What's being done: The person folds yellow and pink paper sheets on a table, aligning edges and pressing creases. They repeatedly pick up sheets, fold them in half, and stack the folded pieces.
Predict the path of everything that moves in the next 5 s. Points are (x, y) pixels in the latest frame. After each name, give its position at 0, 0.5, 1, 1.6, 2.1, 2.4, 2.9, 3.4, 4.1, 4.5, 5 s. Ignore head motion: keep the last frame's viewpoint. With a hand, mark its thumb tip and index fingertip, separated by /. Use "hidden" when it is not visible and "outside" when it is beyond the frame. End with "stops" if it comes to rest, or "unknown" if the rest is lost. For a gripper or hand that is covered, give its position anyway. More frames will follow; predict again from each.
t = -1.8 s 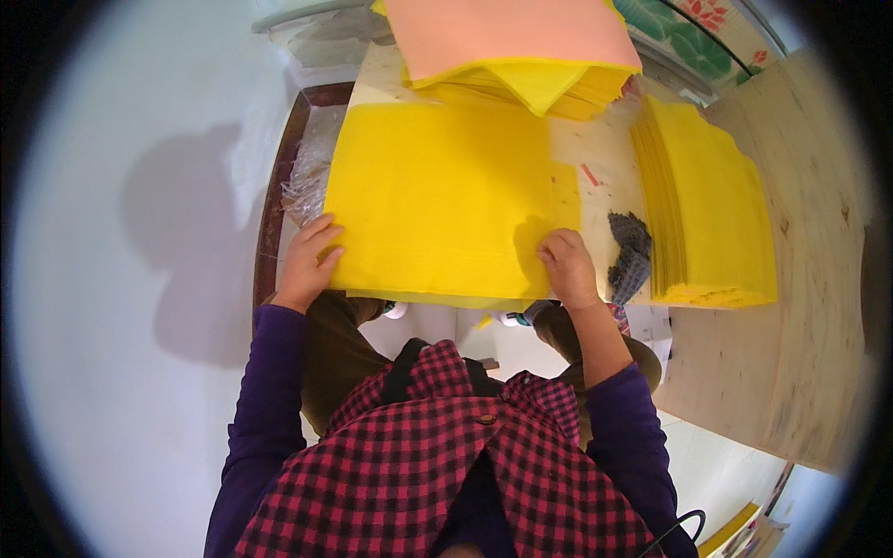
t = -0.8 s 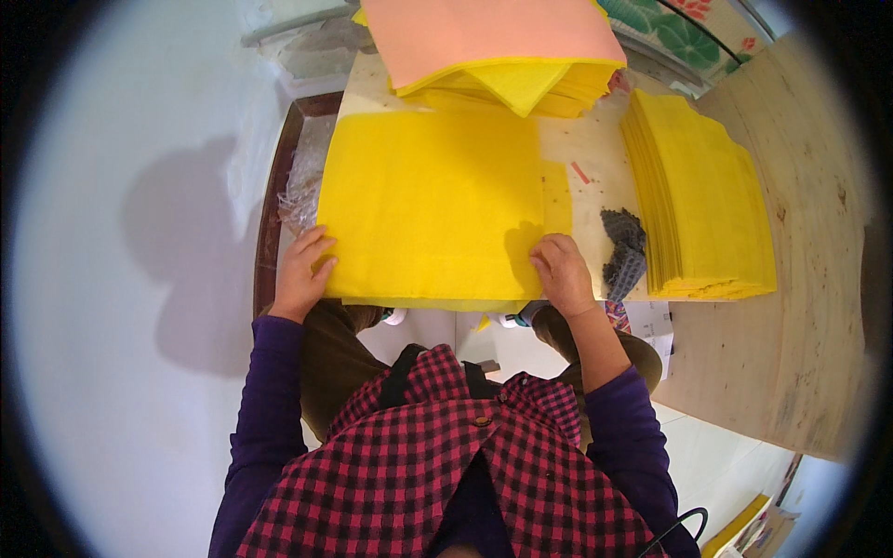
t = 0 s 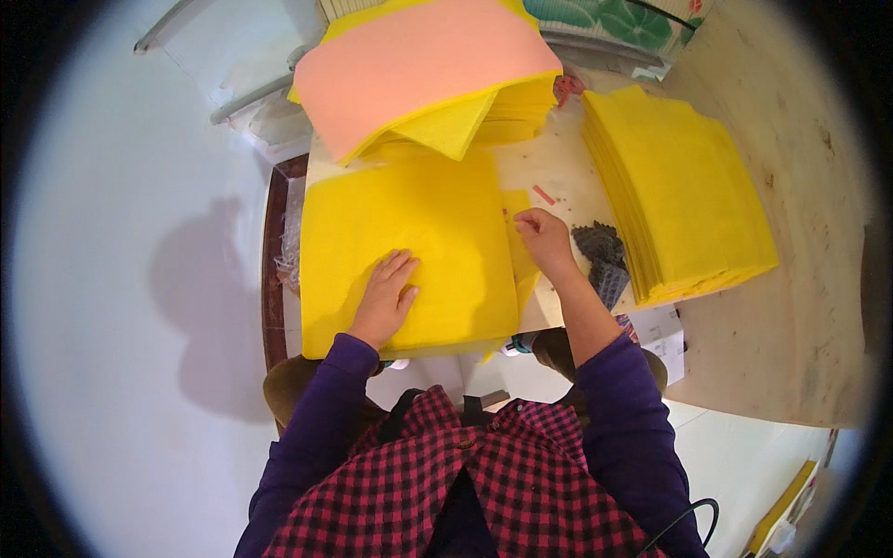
yellow sheet: (406, 251) (406, 251) (406, 247) (397, 234) (398, 234) (405, 236) (415, 240) (415, 240) (419, 242) (411, 241) (409, 241)
right hand: (519, 224)/(518, 219) (513, 240)/(513, 230) (486, 271)/(498, 236) (458, 293)/(466, 245) (456, 306)/(469, 252) (469, 319)/(483, 266) (511, 288)/(520, 254) (513, 278)/(508, 254) (503, 342)/(507, 310) (492, 342)/(496, 307) (488, 341)/(495, 302)

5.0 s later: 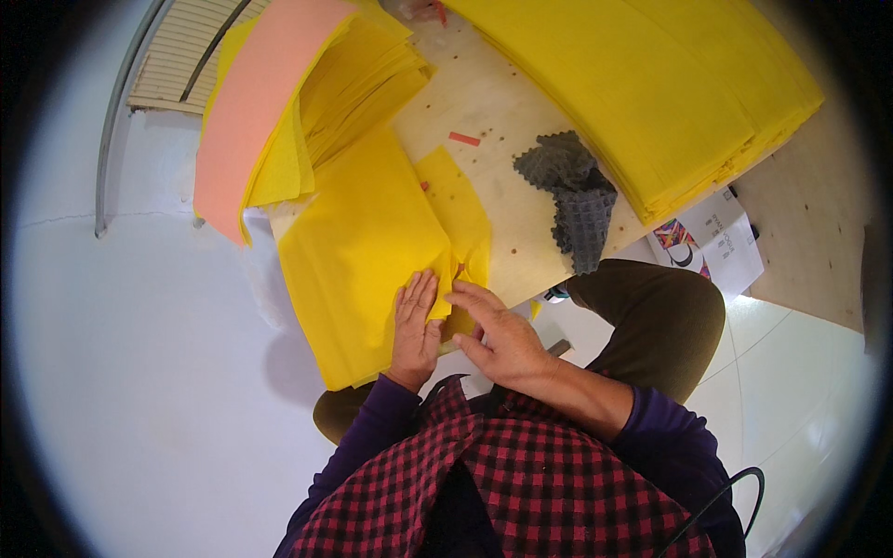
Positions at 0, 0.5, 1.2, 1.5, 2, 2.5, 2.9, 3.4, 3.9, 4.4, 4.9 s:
left hand: (443, 316)/(434, 276) (429, 313)/(434, 279) (408, 312)/(420, 284) (416, 313)/(430, 281) (419, 314)/(430, 279) (420, 319)/(419, 284) (410, 311)/(411, 289) (405, 311)/(408, 292) (363, 316)/(374, 293) (370, 317)/(379, 294) (372, 315)/(390, 293)
right hand: (459, 339)/(452, 293) (459, 337)/(452, 289) (465, 304)/(464, 276) (463, 268)/(470, 256) (466, 275)/(466, 268) (437, 338)/(433, 294) (451, 320)/(439, 284) (426, 311)/(425, 287) (438, 314)/(436, 287) (441, 316)/(438, 289) (424, 317)/(424, 287)

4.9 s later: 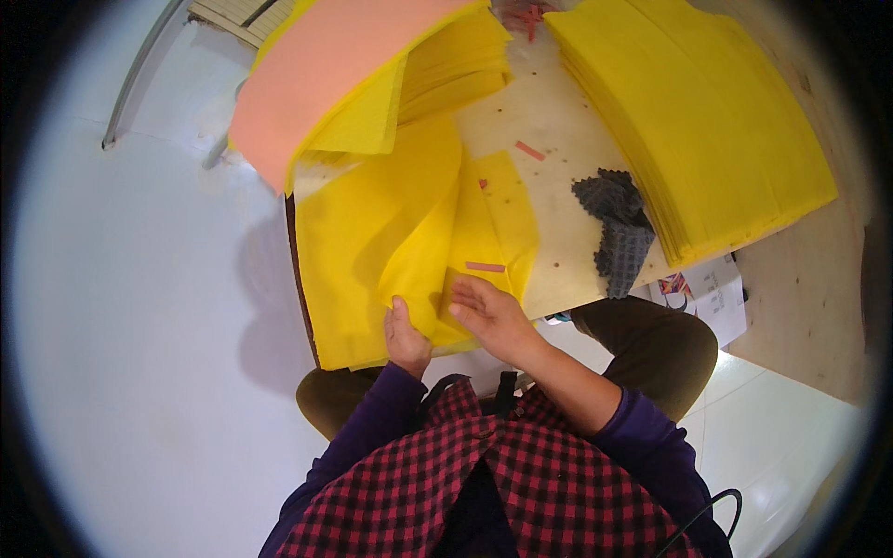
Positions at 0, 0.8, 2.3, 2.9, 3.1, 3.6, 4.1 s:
yellow sheet: (458, 258) (448, 281) (461, 272) (464, 266) (465, 267) (463, 271) (469, 267)
left hand: (393, 297)/(413, 280) (414, 297)/(429, 271) (437, 285)/(442, 282) (432, 284)/(434, 301) (431, 284)/(435, 300) (432, 286)/(439, 295) (445, 292)/(441, 263)
right hand: (451, 310)/(453, 280) (438, 313)/(444, 271) (463, 295)/(463, 278) (471, 297)/(467, 282) (469, 302)/(466, 282) (466, 302)/(464, 282) (472, 288)/(467, 279)

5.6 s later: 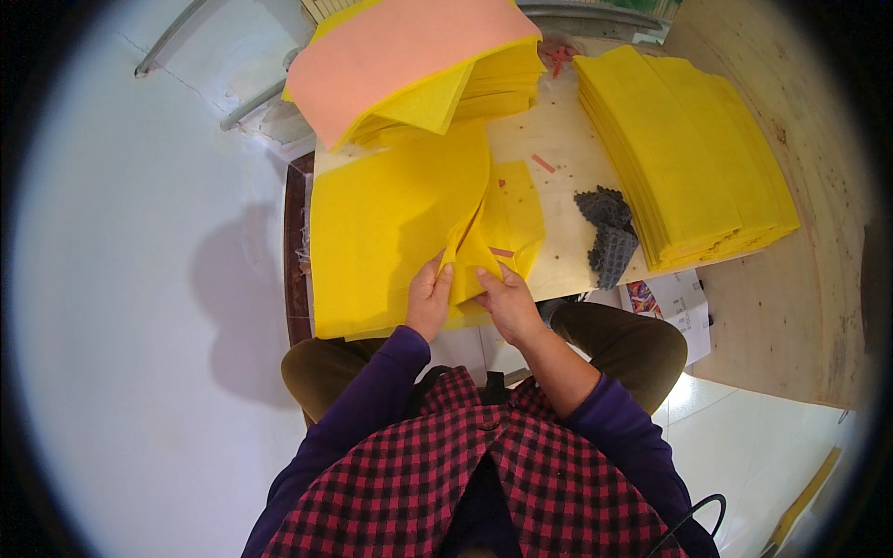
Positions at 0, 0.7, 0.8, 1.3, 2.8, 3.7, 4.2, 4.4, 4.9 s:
yellow sheet: (398, 230) (395, 229) (395, 229) (396, 230) (396, 228) (395, 226) (392, 221) (396, 215) (417, 223)
yellow sheet: (474, 251) (479, 251) (480, 252) (480, 251) (479, 249) (477, 248) (473, 246) (477, 253) (456, 281)
left hand: (449, 267)/(449, 251) (444, 262)/(449, 263) (444, 262)/(450, 262) (445, 263)/(449, 258) (435, 247)/(440, 247) (434, 246)/(439, 242) (423, 241)/(424, 226) (432, 247)/(435, 229) (394, 229)/(397, 215)
right hand: (478, 270)/(469, 259) (494, 285)/(483, 269) (500, 282)/(484, 267) (505, 270)/(485, 268) (511, 273)/(499, 275) (510, 273)/(499, 274) (510, 274)/(506, 260) stops

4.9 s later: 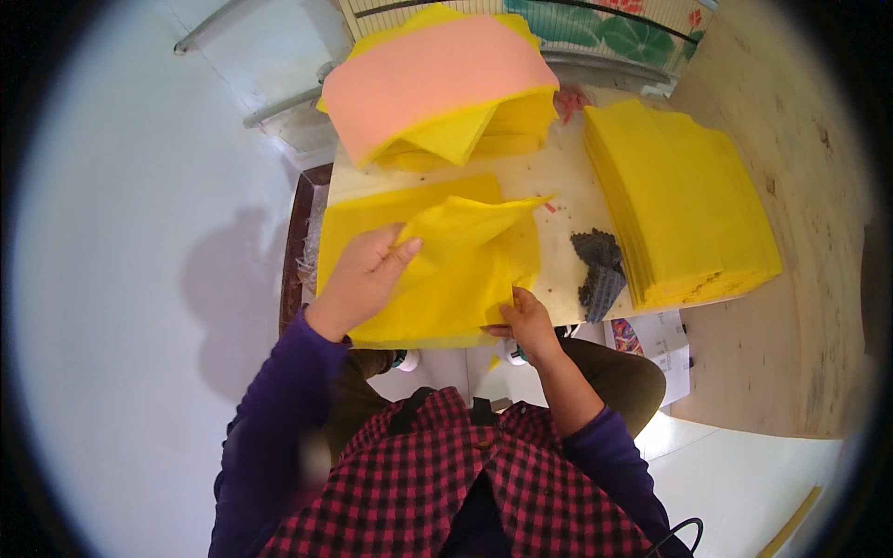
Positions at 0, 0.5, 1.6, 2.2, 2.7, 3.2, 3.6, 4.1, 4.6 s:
yellow sheet: (426, 244) (360, 172) outside (416, 90) stops
yellow sheet: (453, 304) (413, 318) (411, 262) (420, 264) (413, 264) stops
left hand: (412, 244)/(415, 232) (221, 91)/(247, 87) outside (468, 139)/(472, 91) (340, 306)/(340, 297) (359, 270)/(360, 260) (359, 287)/(361, 276) (362, 270)/(363, 259) (350, 268)/(353, 261)
right hand: (501, 305)/(498, 289) (501, 305)/(496, 292) (499, 313)/(495, 298) (501, 309)/(493, 303) (512, 311)/(508, 302) (528, 308)/(533, 291) (519, 296)/(517, 281) (491, 252)/(488, 235) (482, 264)/(479, 249)

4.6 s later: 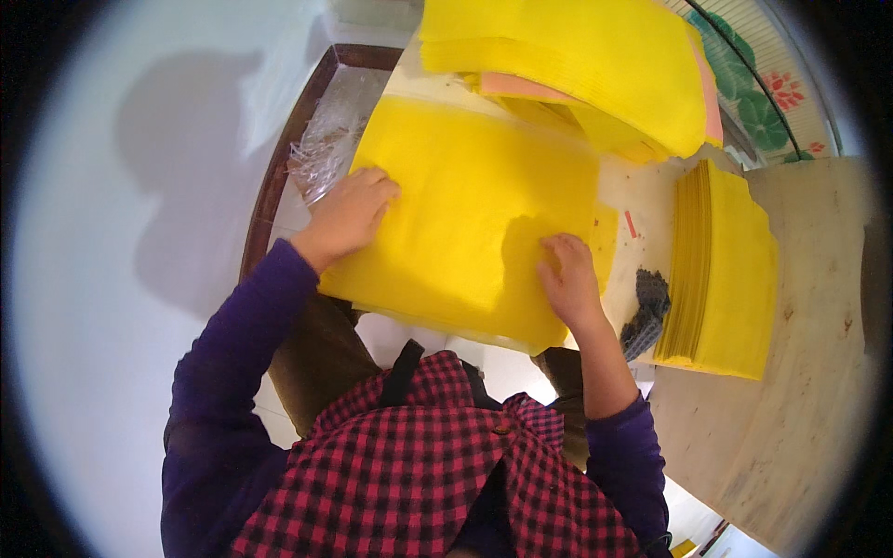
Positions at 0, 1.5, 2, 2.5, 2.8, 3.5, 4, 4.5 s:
yellow sheet: (467, 223) (478, 213) stops
left hand: (387, 199)/(395, 191) (445, 263)/(469, 241) (525, 303)/(545, 276) (516, 298)/(534, 268) (511, 296)/(532, 268) (520, 301)/(533, 267) (520, 300)/(533, 266) (532, 323)/(543, 273)
right hand: (547, 257)/(549, 238) (592, 328)/(589, 314) (557, 329)/(559, 304) (536, 323)/(550, 290) (529, 329)/(548, 291) (534, 323)/(551, 288) (534, 326)/(534, 302) (538, 310)/(527, 326)

